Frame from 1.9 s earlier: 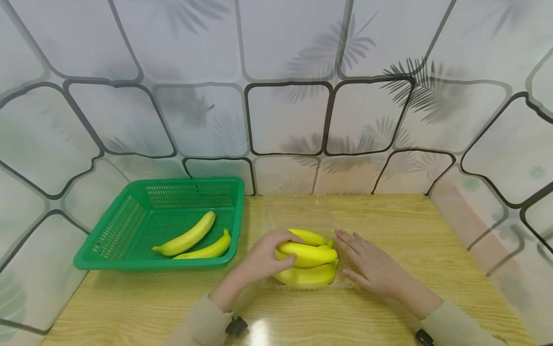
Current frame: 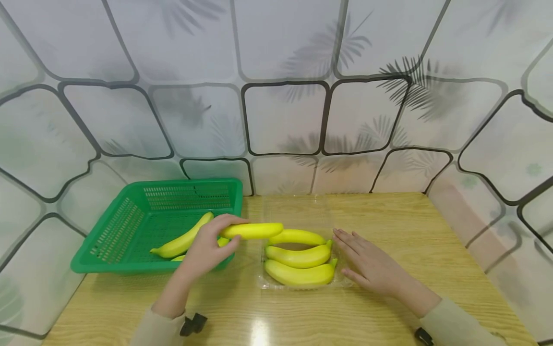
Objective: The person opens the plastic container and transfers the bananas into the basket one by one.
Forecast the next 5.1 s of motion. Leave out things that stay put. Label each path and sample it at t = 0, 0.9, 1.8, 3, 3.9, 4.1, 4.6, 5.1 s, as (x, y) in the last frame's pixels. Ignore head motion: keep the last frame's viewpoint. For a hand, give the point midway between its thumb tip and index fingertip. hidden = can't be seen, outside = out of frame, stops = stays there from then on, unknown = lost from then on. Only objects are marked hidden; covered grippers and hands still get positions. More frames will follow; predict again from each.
yellow banana: (252, 231) (222, 227) (192, 227) (192, 245) (186, 246) stops
left hand: (245, 230) (212, 230) (187, 230) (185, 237) (199, 234) (205, 234) (218, 232) (234, 230)

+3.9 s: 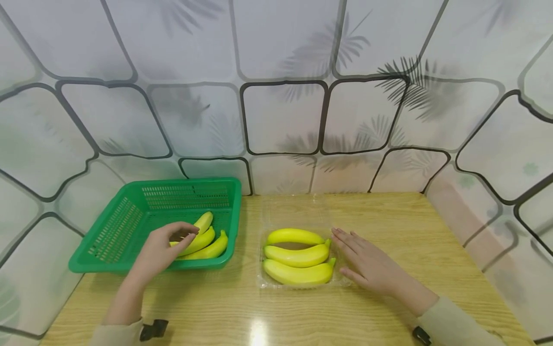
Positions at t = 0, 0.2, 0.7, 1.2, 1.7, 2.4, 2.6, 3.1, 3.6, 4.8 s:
left hand: (197, 233) (204, 233) (217, 232) (233, 229) (253, 231) (274, 234) (277, 234) (284, 233) (291, 232) (289, 236)

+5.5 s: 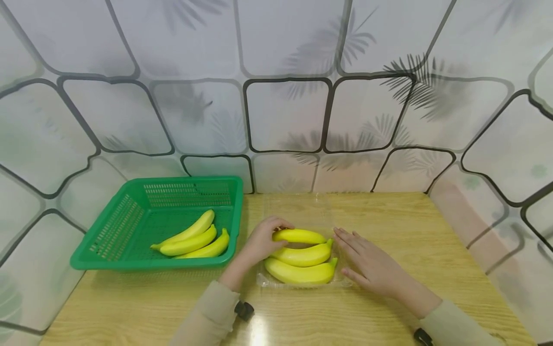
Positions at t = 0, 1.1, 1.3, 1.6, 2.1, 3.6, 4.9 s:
yellow banana: (299, 235) (298, 232) (298, 231) (298, 229) (297, 227) (268, 218) (234, 217)
left hand: (290, 234) (290, 231) (289, 229) (290, 227) (290, 225) (260, 216) (225, 217)

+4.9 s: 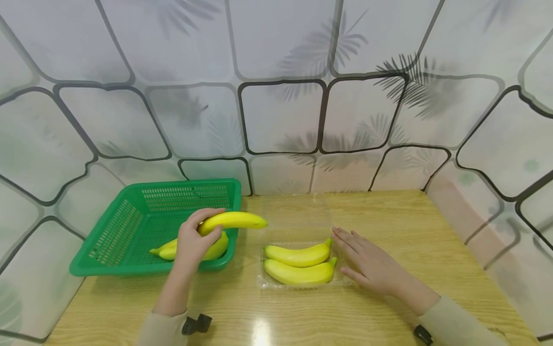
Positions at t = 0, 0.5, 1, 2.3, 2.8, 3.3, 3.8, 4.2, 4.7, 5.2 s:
yellow banana: (232, 219) (226, 220) (214, 216) (189, 220) (192, 225) (197, 247) stops
left hand: (223, 219) (216, 219) (204, 216) (182, 218) (186, 220) (187, 221) (190, 218) (202, 217) (224, 216) (244, 216)

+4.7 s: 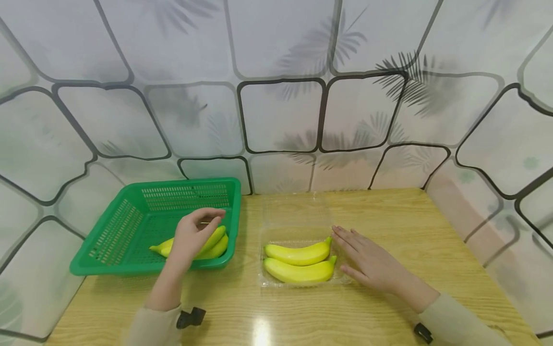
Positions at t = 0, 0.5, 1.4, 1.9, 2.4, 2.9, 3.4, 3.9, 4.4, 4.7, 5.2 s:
left hand: (224, 216) (244, 215) (280, 226) (290, 233) (294, 237) (303, 240) (308, 247) (309, 254) stops

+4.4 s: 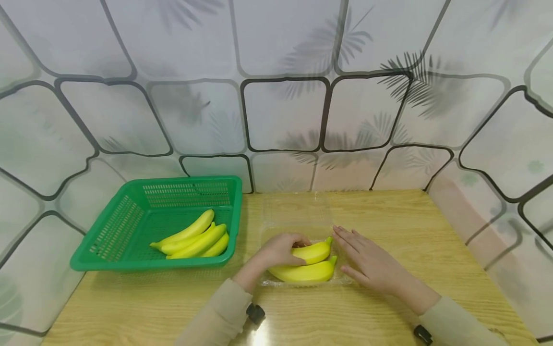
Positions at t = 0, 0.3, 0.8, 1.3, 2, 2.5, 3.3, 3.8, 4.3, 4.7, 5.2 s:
yellow banana: (308, 254) (309, 253) (309, 253) (309, 249) (308, 244) (307, 242) (303, 233) (298, 227) (287, 223) (271, 221) (253, 218)
left hand: (308, 254) (309, 255) (309, 255) (308, 251) (307, 245) (308, 242) (304, 233) (297, 228) (285, 223) (270, 223) (253, 219)

